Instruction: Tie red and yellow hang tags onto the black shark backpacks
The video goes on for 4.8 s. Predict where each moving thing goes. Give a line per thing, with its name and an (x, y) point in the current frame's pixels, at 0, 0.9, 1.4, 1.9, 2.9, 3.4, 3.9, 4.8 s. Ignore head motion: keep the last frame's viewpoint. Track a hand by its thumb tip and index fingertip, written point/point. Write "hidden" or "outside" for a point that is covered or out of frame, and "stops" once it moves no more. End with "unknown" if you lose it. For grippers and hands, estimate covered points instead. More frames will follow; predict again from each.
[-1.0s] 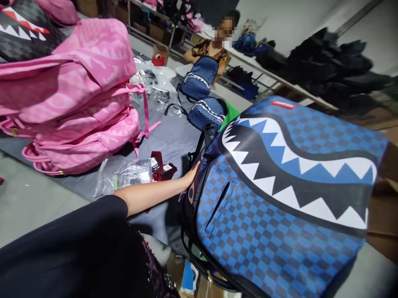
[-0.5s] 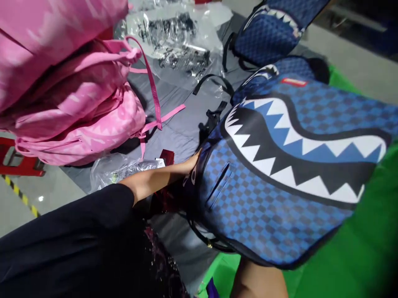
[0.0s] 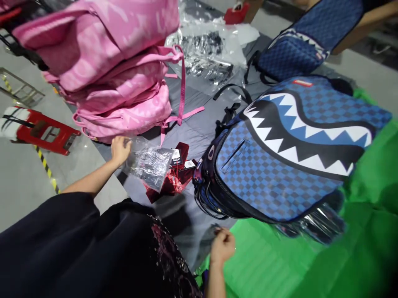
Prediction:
clear plastic bag: (148, 163) (145, 163) (137, 155) (139, 152) (147, 152) (149, 148) (151, 145) (151, 145)
yellow-green thread snips: hidden hidden hidden hidden (178, 191) (183, 182) (178, 196) (180, 193)
left hand: (132, 141)/(132, 138) (136, 171)/(138, 170) (142, 160)/(148, 153) (130, 167)/(131, 167) (150, 173)/(153, 160) unknown
right hand: (225, 224)/(221, 224) (149, 174)/(152, 177) (153, 163)/(156, 158) (129, 176)/(130, 170) (174, 185)/(181, 188) (182, 177)/(184, 181) (176, 192)/(175, 197) (177, 189)/(185, 185)

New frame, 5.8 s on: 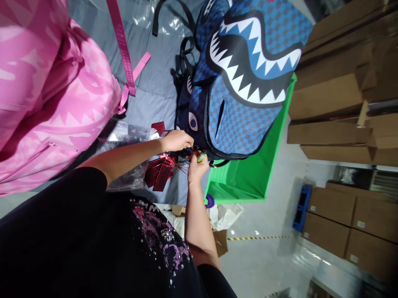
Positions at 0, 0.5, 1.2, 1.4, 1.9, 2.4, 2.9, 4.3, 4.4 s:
yellow-green thread snips: (200, 157) (214, 164) (224, 167) (225, 168) (214, 161) (212, 162) (201, 160) (209, 159) (211, 160)
red hang tag with string: (179, 152) (180, 155) (180, 167) (185, 167) (193, 168) (193, 167) (195, 165) (201, 154) (203, 156)
left hand: (187, 145)/(190, 147) (184, 154)/(189, 149) (181, 149)/(185, 146) (182, 147)/(186, 147) (191, 149)/(191, 147) (196, 153)/(197, 154) (191, 153)/(194, 156) (192, 157)/(190, 159) (194, 158)/(193, 158)
right hand: (194, 154)/(192, 152) (208, 158)/(206, 158) (214, 158)/(212, 160) (214, 159)/(212, 161) (204, 154)/(202, 154) (200, 156)/(197, 156) (198, 161)/(193, 161) (200, 158)/(201, 159) (201, 158)/(202, 159)

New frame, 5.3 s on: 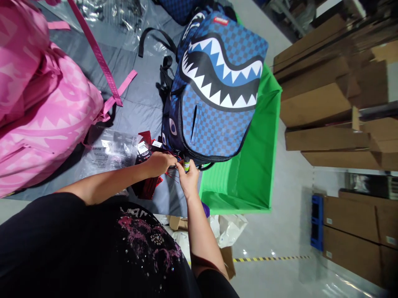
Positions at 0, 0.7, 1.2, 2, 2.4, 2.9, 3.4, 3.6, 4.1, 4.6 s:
blue checkered shark backpack: (220, 89) (220, 89) (220, 89) (225, 86) stops
clear plastic bag: (110, 155) (110, 155) (110, 155) (110, 155) (110, 155) (112, 167) (106, 166) stops
yellow-green thread snips: (187, 165) (191, 167) (192, 167) (208, 171) (215, 171) (161, 168) (169, 176) (173, 181) (167, 178) (167, 178)
red hang tag with string: (167, 157) (168, 158) (167, 162) (185, 175) (185, 171) stops
left hand: (172, 164)/(173, 165) (177, 165)/(175, 163) (178, 166)/(179, 166) (185, 177)/(184, 160) (159, 160)/(162, 161) (122, 167)/(121, 170) (123, 200)/(118, 204) (145, 181)/(146, 183) (162, 173)/(163, 171) (161, 174)/(161, 176)
right hand: (177, 163)/(179, 165) (182, 165)/(182, 165) (182, 165)/(183, 166) (207, 174)/(204, 167) (216, 175)/(216, 165) (166, 169)/(164, 163) (171, 178)/(169, 173) (168, 180)/(167, 176) (162, 173)/(161, 176) (165, 178)/(164, 177)

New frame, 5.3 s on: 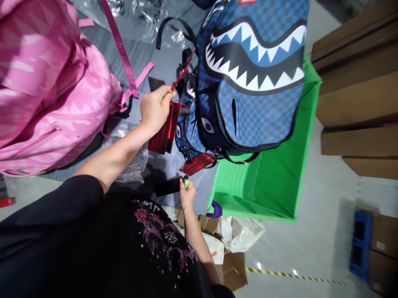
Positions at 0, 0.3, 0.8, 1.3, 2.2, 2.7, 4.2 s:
bunch of red hang tags: (165, 123) (152, 104) (158, 94) stops
yellow-green thread snips: (186, 182) (185, 181) (182, 166) (184, 153) (196, 161) (197, 156) (190, 152)
red hang tag with string: (168, 187) (166, 185) (162, 166) (153, 168) (160, 159) (163, 160) (169, 156)
left hand: (172, 92)/(173, 95) (163, 80)/(162, 80) (179, 111)/(180, 113) (170, 146)/(174, 146) (178, 154)/(180, 155) (173, 162)/(182, 156) (181, 154)/(181, 155)
right hand: (182, 179)/(182, 185) (180, 177)/(181, 183) (177, 160)/(176, 165) (182, 158)/(185, 148) (193, 156)/(192, 159) (191, 151)/(190, 151) (184, 151)/(185, 155)

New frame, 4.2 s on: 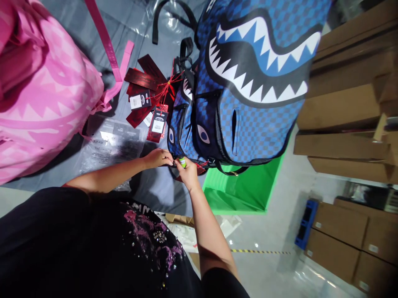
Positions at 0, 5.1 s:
red hang tag with string: (159, 164) (178, 164)

